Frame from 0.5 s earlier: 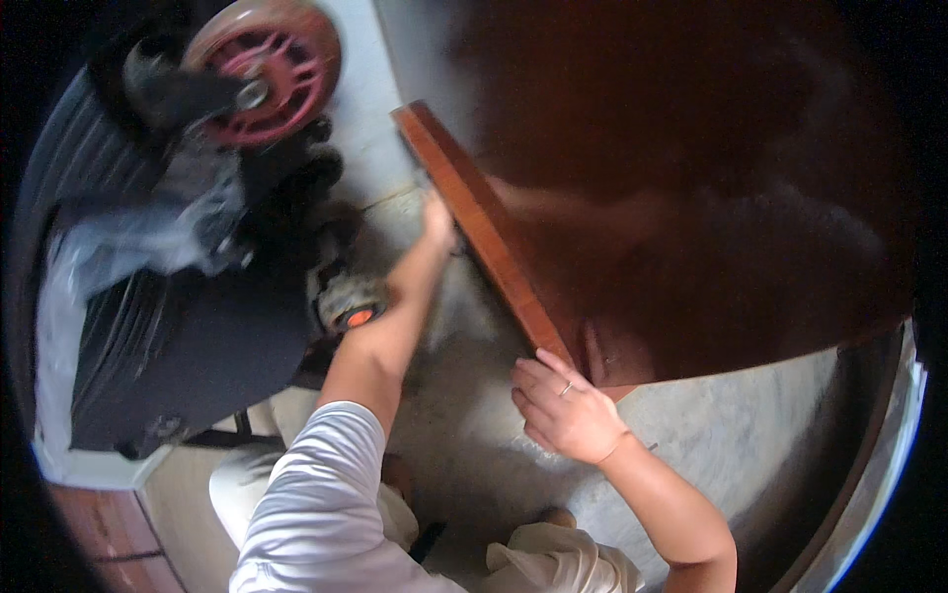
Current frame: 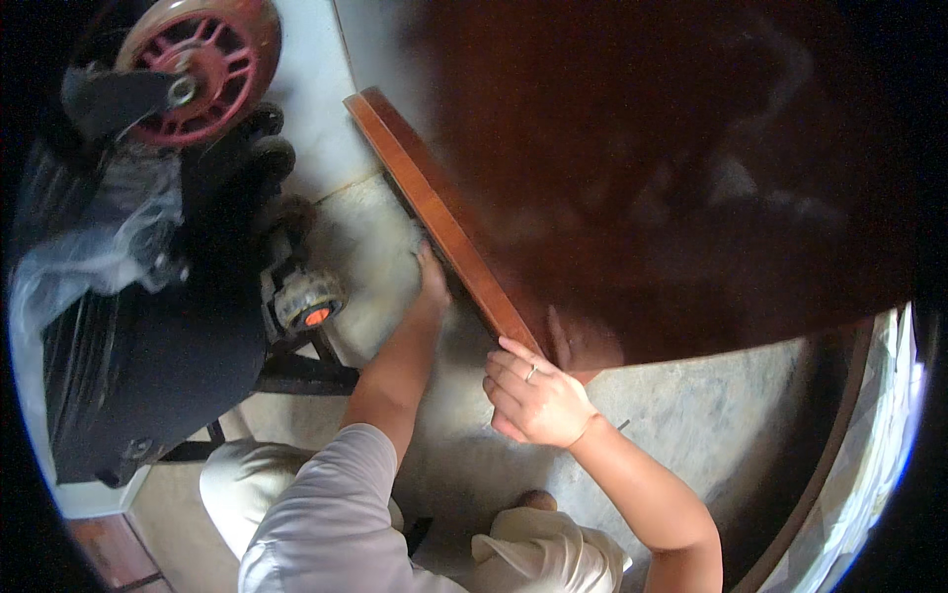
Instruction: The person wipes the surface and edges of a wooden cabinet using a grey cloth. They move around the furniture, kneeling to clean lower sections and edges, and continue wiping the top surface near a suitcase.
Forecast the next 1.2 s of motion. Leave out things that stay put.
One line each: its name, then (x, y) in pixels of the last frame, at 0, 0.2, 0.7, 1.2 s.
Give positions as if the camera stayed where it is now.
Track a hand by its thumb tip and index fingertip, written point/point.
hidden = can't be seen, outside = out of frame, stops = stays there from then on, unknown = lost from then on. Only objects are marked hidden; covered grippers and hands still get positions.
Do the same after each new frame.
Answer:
grey cloth: hidden (460, 306) (460, 350) (564, 281)
left hand: (421, 245)/(437, 236) (474, 306)/(491, 299) (414, 331)/(413, 314) (627, 336)/(585, 275)
right hand: (501, 418)/(491, 387) (503, 421)/(496, 387) (544, 437)/(542, 403) (719, 410)/(741, 257)

